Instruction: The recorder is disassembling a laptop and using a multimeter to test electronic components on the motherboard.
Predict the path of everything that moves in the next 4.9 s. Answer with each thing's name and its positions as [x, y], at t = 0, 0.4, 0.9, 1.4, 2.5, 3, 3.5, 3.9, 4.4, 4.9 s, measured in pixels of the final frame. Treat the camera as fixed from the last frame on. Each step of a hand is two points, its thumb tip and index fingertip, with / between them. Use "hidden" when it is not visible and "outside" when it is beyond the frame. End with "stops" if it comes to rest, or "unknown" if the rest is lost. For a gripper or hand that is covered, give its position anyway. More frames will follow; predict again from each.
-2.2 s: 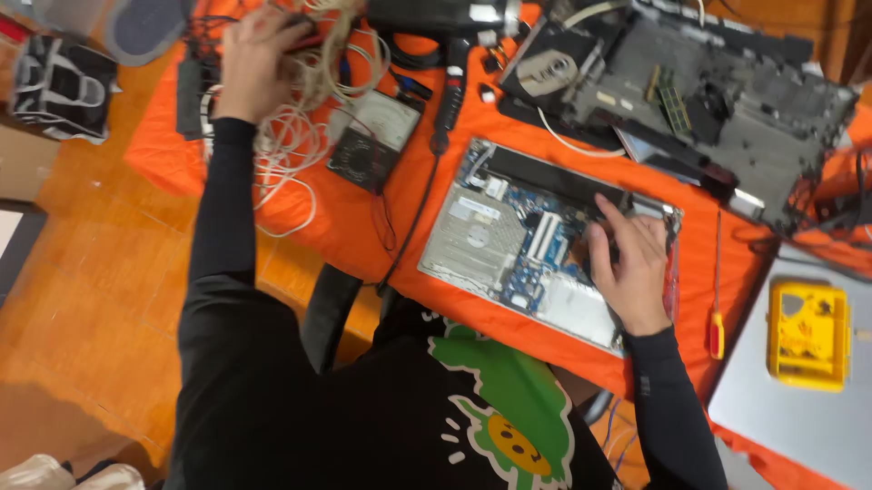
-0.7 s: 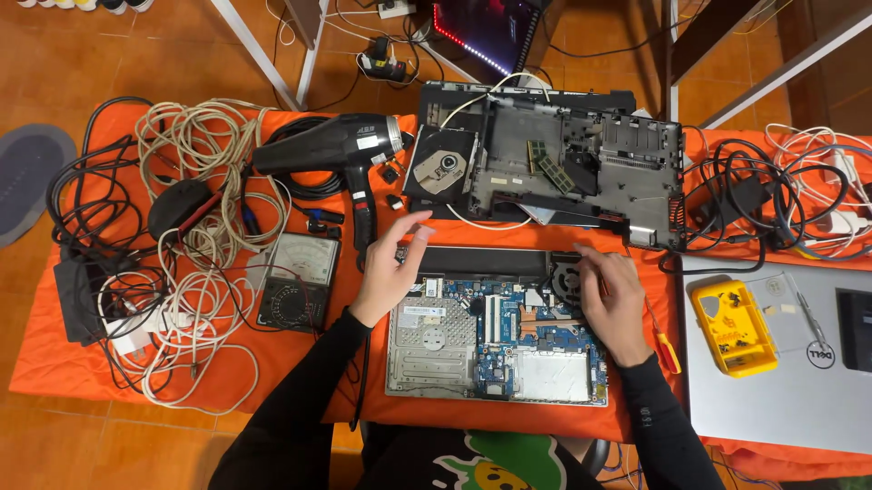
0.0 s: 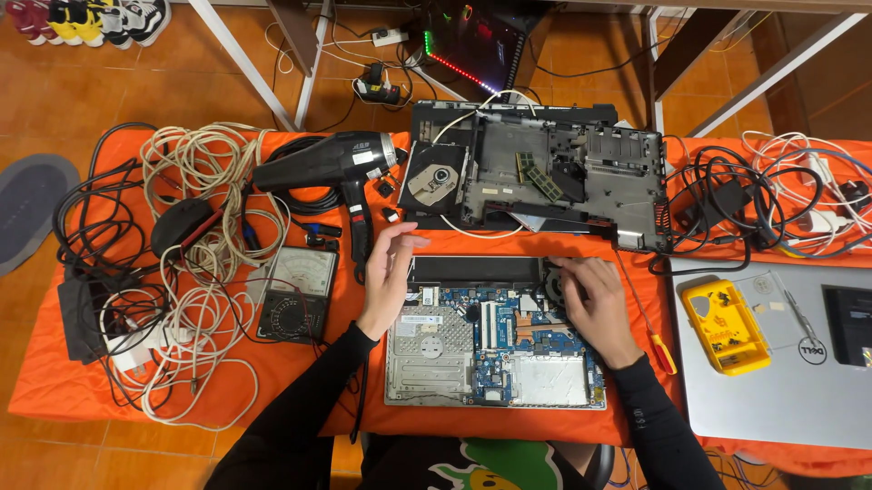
left hand: [408, 242]/[415, 228] [405, 240]/[414, 226] [407, 241]/[418, 232] [406, 240]/[417, 232] [411, 249]/[418, 236] [413, 266]/[403, 251] [401, 257]/[400, 251] [399, 263]/[403, 249] [444, 308]/[439, 274] [449, 297]/[442, 278]
right hand: [566, 276]/[556, 257] [563, 277]/[553, 259] [565, 278]/[555, 260] [564, 278]/[553, 261] [565, 278]/[554, 262] [593, 271]/[588, 251] [597, 273]/[597, 260] [616, 276]/[609, 267] [649, 298]/[649, 290] [631, 351]/[644, 347]

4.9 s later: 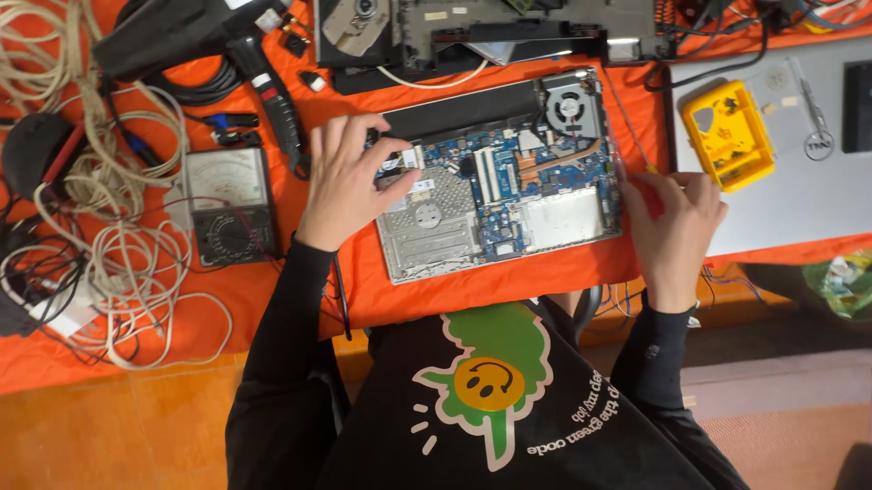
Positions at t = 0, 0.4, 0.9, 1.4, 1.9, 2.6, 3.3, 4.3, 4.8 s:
long screwdriver with yellow and red handle: [647, 166] [652, 169] [719, 161] [698, 96] [439, 134] [413, 154] [404, 164] [363, 180] [363, 188]
left hand: [413, 173]/[399, 151] [418, 180]/[399, 156] [417, 183]/[402, 156] [402, 209]/[403, 156] [398, 201]/[392, 174] [400, 201]/[390, 179] [404, 198]/[391, 169] [386, 200]/[387, 163] [393, 199]/[385, 153]
right hand: [625, 190]/[639, 182] [660, 194]/[668, 182] [719, 163]/[735, 164] [767, 119]/[731, 118] [446, 138]/[458, 108] [406, 163]/[417, 134] [399, 182]/[396, 138] [392, 199]/[356, 209] [390, 182]/[346, 178]

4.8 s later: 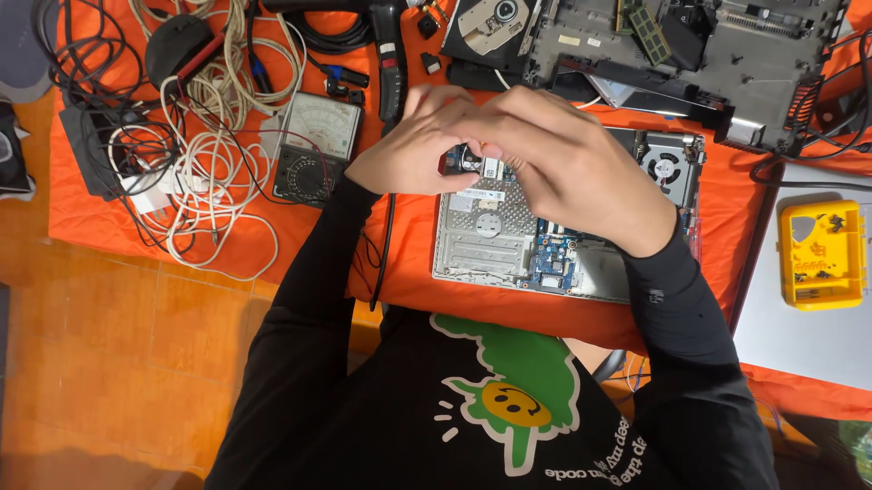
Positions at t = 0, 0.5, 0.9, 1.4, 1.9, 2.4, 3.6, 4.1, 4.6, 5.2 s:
long screwdriver with yellow and red handle: [470, 147] [479, 148] [465, 173] [478, 168] [478, 170] [482, 165] [462, 176] hidden hidden hidden
left hand: [475, 179]/[484, 134] [477, 179]/[484, 139] [472, 185]/[491, 135] [477, 184]/[495, 133] [474, 183]/[489, 127] [469, 181]/[487, 128] [472, 188]/[478, 159] [472, 187]/[486, 147] stops
right hand: [495, 152]/[459, 131] [505, 154]/[454, 118] [487, 181]/[459, 160] [508, 179]/[463, 142] [498, 189]/[467, 155] [495, 186]/[468, 152] [512, 185]/[459, 162] [517, 185]/[465, 167] [503, 185]/[459, 155] [498, 202]/[459, 169]

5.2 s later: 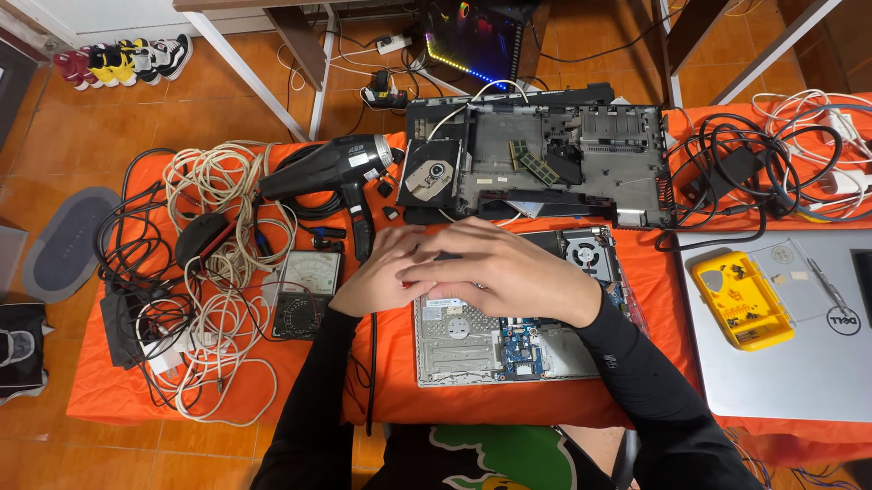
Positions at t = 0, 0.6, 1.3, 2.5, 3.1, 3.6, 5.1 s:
long screwdriver with yellow and red handle: hidden hidden [434, 278] [431, 261] [432, 258] [484, 231] outside
left hand: [438, 289]/[443, 261] [435, 284]/[441, 256] [440, 285]/[442, 263] [441, 279]/[434, 272] [440, 280]/[434, 274] [448, 291]/[436, 275] [458, 281]/[456, 259]
right hand: [442, 296]/[405, 275] [438, 303]/[409, 280] [439, 295]/[412, 276] [433, 268]/[408, 258] [430, 265]/[413, 250] [499, 237]/[482, 217] outside

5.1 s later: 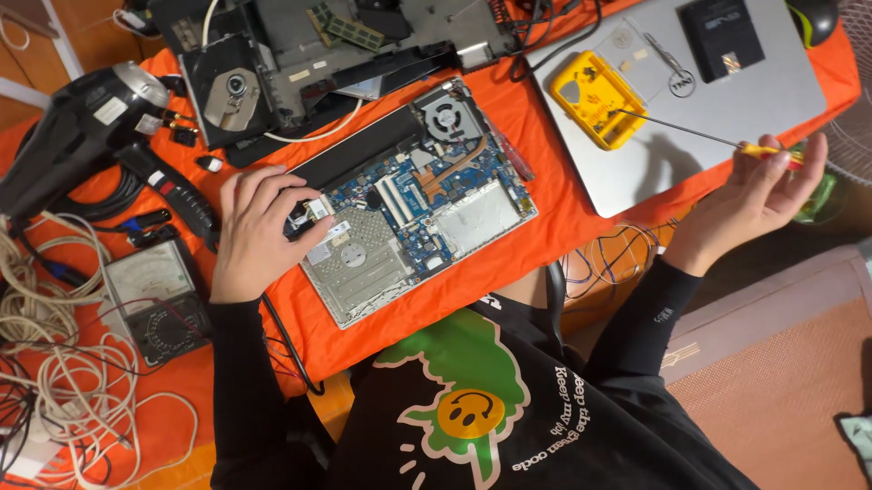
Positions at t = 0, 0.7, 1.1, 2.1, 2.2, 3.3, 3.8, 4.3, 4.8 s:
long screwdriver with yellow and red handle: [722, 142] [725, 154] [727, 150] [730, 139] [729, 139] [726, 137] [706, 138] [707, 135] [643, 147]
left hand: [327, 222]/[311, 199] [324, 227]/[307, 203] [320, 234]/[300, 213] [337, 222]/[323, 198] [337, 222]/[323, 198] [337, 224]/[321, 199] [338, 223]/[323, 200] [333, 224]/[317, 201] [324, 228]/[301, 210]
right hand: [786, 159]/[821, 139] [778, 165]/[807, 153] unknown

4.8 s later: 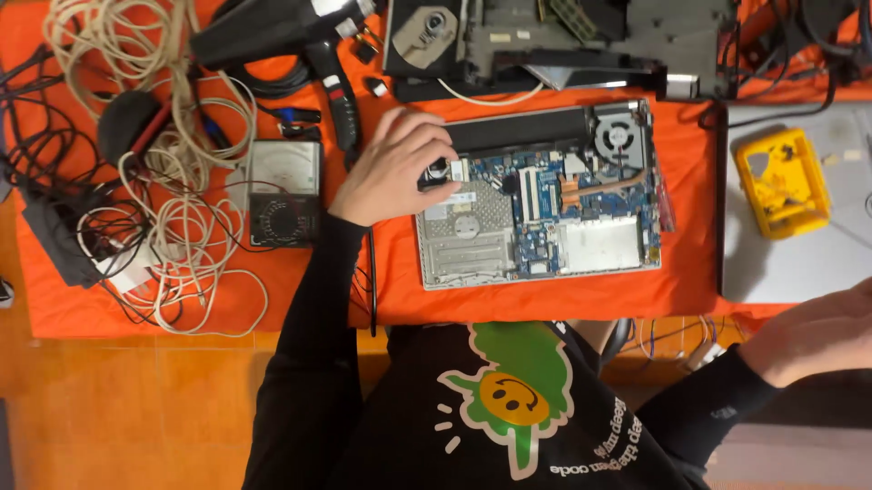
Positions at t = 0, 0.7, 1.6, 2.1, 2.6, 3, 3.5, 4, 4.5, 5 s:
long screwdriver with yellow and red handle: [812, 243] [704, 221] [679, 209] stops
small wireless card with white label: [458, 170] [450, 159] [462, 107] [472, 123] [477, 124] [472, 126] [473, 124] [477, 119] stops
left hand: [455, 188]/[444, 163] [452, 181]/[442, 153] [451, 112]/[458, 76] [448, 114]/[457, 76] [463, 135]/[462, 76] [466, 134]/[465, 90] [464, 131]/[462, 100] [467, 129]/[463, 116] [466, 126]/[462, 102] [463, 126]/[454, 77]
right hand: outside/[864, 294] [711, 232]/[719, 228] [479, 116]/[480, 99] [484, 124]/[486, 125] [479, 133]/[478, 100] [482, 125]/[480, 96] [483, 122]/[480, 96] [485, 118]/[478, 92] stops

